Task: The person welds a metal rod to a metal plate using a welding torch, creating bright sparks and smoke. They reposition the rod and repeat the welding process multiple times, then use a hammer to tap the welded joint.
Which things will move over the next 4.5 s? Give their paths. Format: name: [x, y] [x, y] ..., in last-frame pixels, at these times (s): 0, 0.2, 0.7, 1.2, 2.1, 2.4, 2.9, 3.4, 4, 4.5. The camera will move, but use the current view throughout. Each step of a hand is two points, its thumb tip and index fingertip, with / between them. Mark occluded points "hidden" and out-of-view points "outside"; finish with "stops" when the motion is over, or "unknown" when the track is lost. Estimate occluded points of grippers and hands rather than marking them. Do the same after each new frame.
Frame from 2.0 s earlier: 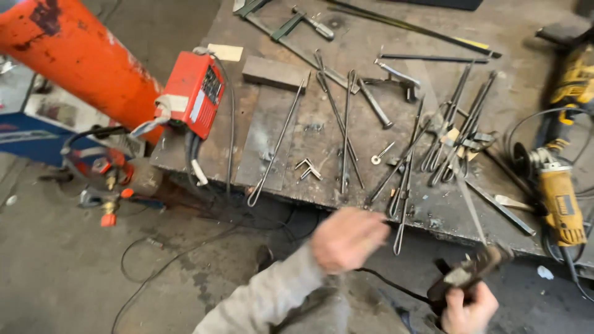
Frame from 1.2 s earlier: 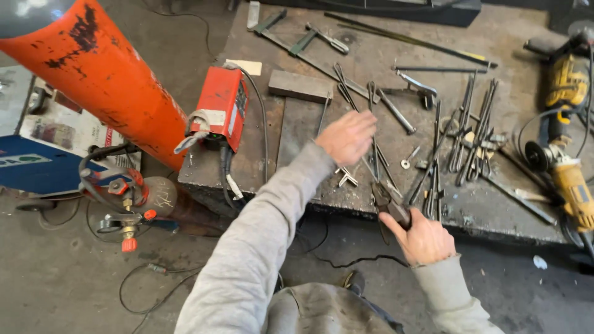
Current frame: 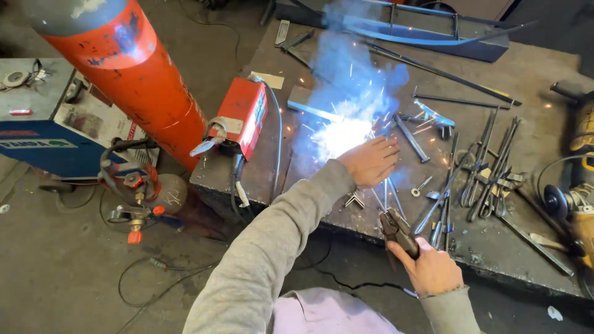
welding electrode holder with electrode: [399, 233] [422, 244] [416, 281] [419, 287] [423, 286] [422, 285] [417, 287] [412, 290] [370, 327] [349, 325]
looped metal rod with small bracket: hidden hidden [311, 176] [318, 173] [314, 171] [313, 169] [309, 170] [299, 173] [309, 165] [306, 149]
left hand: [390, 170]/[395, 156] [342, 158]/[345, 140] [286, 227]/[276, 230] [293, 229]/[291, 238] [288, 220]/[288, 245] [288, 220]/[288, 245] [282, 224]/[287, 248] [307, 227]/[310, 247] [309, 222]/[308, 230] [288, 225]/[288, 238]
right hand: [391, 248]/[415, 251] [412, 268]/[416, 255] [409, 291]/[420, 276] [412, 300]/[420, 285] [416, 297]/[422, 291] [415, 296]/[419, 290] [413, 299]/[418, 292] [409, 305]/[416, 287] outside/[377, 324] outside/[360, 324]

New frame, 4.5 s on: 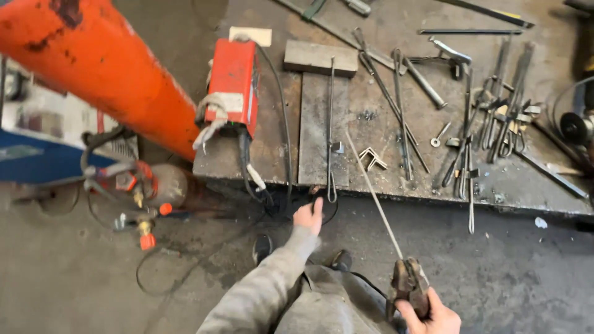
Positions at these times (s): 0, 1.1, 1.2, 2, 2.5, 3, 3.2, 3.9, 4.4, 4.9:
welding electrode holder with electrode: [410, 286] [315, 289] [314, 289] [314, 288] [313, 284] [312, 282] [312, 282] [313, 294] [316, 291] [312, 286]
left hand: [320, 201]/[320, 213] [301, 151]/[325, 120] [303, 151]/[326, 122] [314, 158]/[339, 137] [318, 167]/[341, 143] [316, 166]/[341, 146] [317, 166]/[340, 147] [314, 158]/[338, 134] [296, 137]/[318, 111] [302, 147]/[325, 122]
right hand: [399, 299]/[420, 283] [301, 293]/[323, 301] [299, 291]/[322, 299] [300, 292]/[322, 299] [297, 289]/[320, 298] [296, 289]/[318, 296] [297, 289]/[319, 297] [296, 296]/[320, 303] [299, 294]/[321, 306] [298, 289]/[322, 299]

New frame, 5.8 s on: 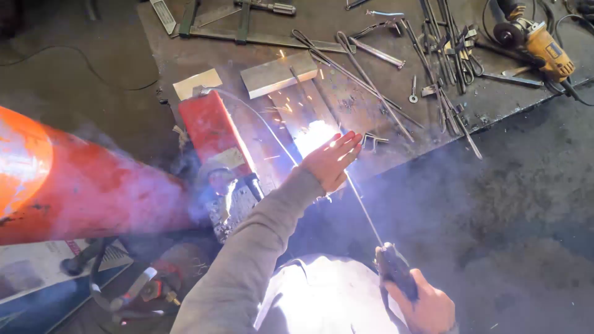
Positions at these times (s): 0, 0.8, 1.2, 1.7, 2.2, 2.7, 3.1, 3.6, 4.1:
welding electrode holder with electrode: [395, 270] [395, 267] [403, 274] [397, 271] [397, 271] [398, 268] [398, 266] [421, 279] [470, 255]
looped metal rod with small bracket: [305, 98] [305, 98] [305, 98] [305, 98] [305, 98] [305, 98] [305, 98] [305, 98] [324, 134]
left hand: [341, 172]/[358, 145] [342, 173]/[358, 145] [331, 158]/[340, 128] [330, 165]/[344, 135] [339, 174]/[354, 144] [346, 173]/[362, 147] [346, 174]/[363, 147] [312, 175]/[316, 153] [349, 195]/[350, 203]
right hand: [387, 283]/[409, 277] [388, 282]/[408, 277] [396, 286]/[415, 284] [391, 284]/[411, 281] [390, 284]/[410, 280] [392, 283]/[411, 281] [392, 281]/[411, 279] [410, 289]/[427, 268] [462, 262]/[476, 237]

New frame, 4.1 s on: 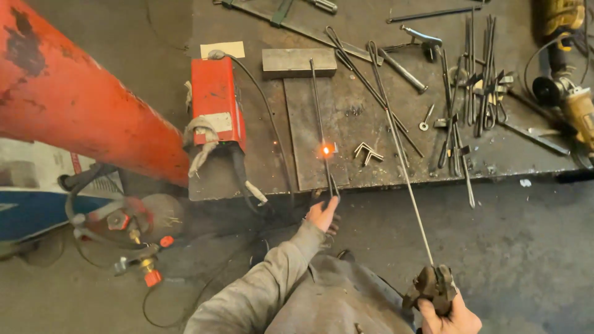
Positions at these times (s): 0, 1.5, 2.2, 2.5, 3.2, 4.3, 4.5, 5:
welding electrode holder with electrode: [434, 289] [425, 259] [408, 254] [404, 257] [399, 255] [396, 249] [395, 248] [406, 250]
looped metal rod with small bracket: [321, 132] [389, 105] stops
left hand: [336, 199]/[336, 207] [314, 205]/[311, 195] [305, 168]/[316, 134] [306, 169]/[319, 134] [315, 175]/[328, 141] [320, 175]/[333, 149] [320, 175]/[333, 148] [306, 168]/[318, 137]
right hand: [424, 295]/[445, 273] [425, 271]/[429, 251] [407, 265]/[411, 248] [403, 269]/[407, 253] [398, 267]/[403, 258] [395, 262]/[397, 251] [396, 261]/[397, 252] [406, 263]/[408, 246]

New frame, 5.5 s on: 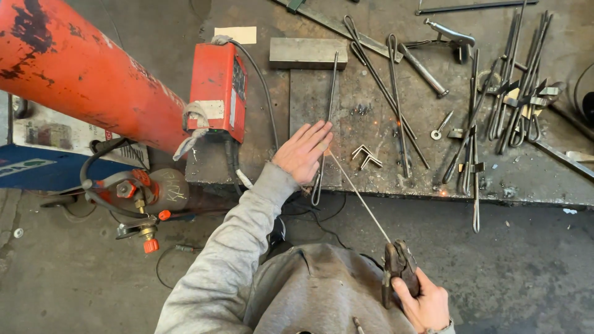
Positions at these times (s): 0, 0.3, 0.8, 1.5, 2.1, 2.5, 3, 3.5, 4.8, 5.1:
welding electrode holder with electrode: [400, 269] [398, 268] [396, 267] [396, 264] [400, 261] [394, 257] [393, 255] [388, 252] [443, 264] [472, 272]
looped metal rod with small bracket: [329, 118] [329, 118] [329, 118] [329, 118] [329, 118] [329, 118] [329, 118] [329, 118] [328, 136] [335, 135]
left hand: [315, 161]/[330, 133] [320, 166]/[335, 136] [328, 170]/[344, 144] [325, 168]/[343, 145] [296, 205]/[299, 191] [300, 168]/[309, 139] [320, 168]/[332, 137] [322, 166]/[337, 147] [311, 199]/[319, 207] [311, 197]/[317, 208]
right hand: [395, 280]/[404, 263] [393, 278]/[403, 266] [392, 279]/[400, 269] [394, 277]/[401, 259] [396, 272]/[406, 257] [390, 267]/[398, 255] [387, 265]/[397, 258] [385, 263]/[392, 247] [436, 274]/[445, 255] [465, 282]/[475, 259]

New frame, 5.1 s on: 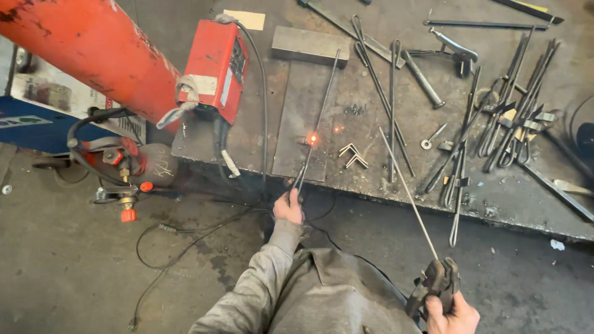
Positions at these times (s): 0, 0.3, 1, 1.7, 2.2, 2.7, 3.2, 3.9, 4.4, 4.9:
welding electrode holder with electrode: [438, 286] [445, 270] [466, 236] [474, 237] [478, 236] [481, 234] [479, 234] [482, 231] [486, 237] [490, 239]
looped metal rod with small bracket: [316, 128] [325, 122] [325, 127] [331, 135] [341, 120] [310, 145] [306, 143] [302, 140] [308, 128] [336, 113]
left hand: [294, 189]/[300, 201] [300, 188]/[303, 198] [309, 196]/[305, 210] [315, 180]/[310, 187] [315, 193]/[313, 203] [300, 209]/[291, 215] [295, 206]/[287, 213] [292, 208]/[285, 216] [300, 206]/[292, 213] [326, 209]/[323, 211]
right hand: [429, 294]/[444, 273] [439, 280]/[446, 268] [464, 246]/[461, 243] [469, 246]/[466, 246] [475, 244]/[469, 243] [479, 242]/[473, 240] [478, 242]/[471, 243] [482, 239]/[476, 243] [486, 246]/[480, 243] [491, 247]/[484, 243]

